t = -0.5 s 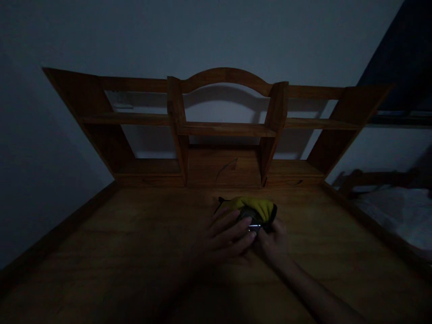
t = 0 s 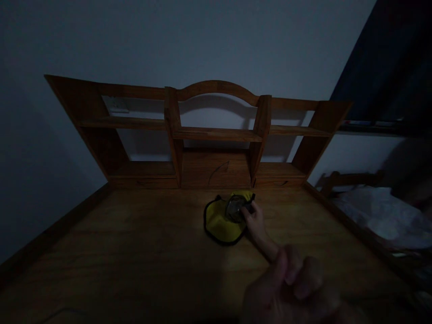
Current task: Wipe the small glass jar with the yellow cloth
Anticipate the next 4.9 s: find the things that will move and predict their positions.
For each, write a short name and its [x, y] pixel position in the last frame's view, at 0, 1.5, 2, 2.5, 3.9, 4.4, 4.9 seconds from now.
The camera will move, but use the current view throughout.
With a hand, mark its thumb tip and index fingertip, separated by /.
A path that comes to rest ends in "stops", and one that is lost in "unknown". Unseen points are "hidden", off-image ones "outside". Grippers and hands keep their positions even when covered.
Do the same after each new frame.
small glass jar: [236, 209] [234, 209] [235, 208] [236, 209] [222, 214] [220, 213] [216, 211]
yellow cloth with dark trim: [225, 221] [225, 221] [225, 221] [225, 221] [227, 230] [224, 234] [222, 236]
right hand: [241, 206]/[240, 203] [240, 206]/[239, 202] [241, 206]/[240, 203] [241, 205]/[240, 203] [235, 215]/[234, 205] [232, 208]/[226, 205] [231, 212]/[226, 207]

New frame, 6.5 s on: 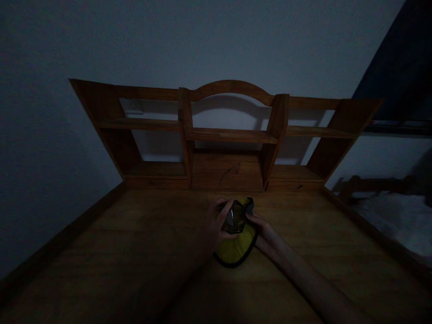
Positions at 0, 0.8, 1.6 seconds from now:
small glass jar: [234, 218] [234, 219] [239, 229]
yellow cloth with dark trim: [236, 241] [235, 242] [234, 251]
left hand: [237, 231]/[232, 201] [237, 234]/[233, 204] [244, 240]/[239, 210]

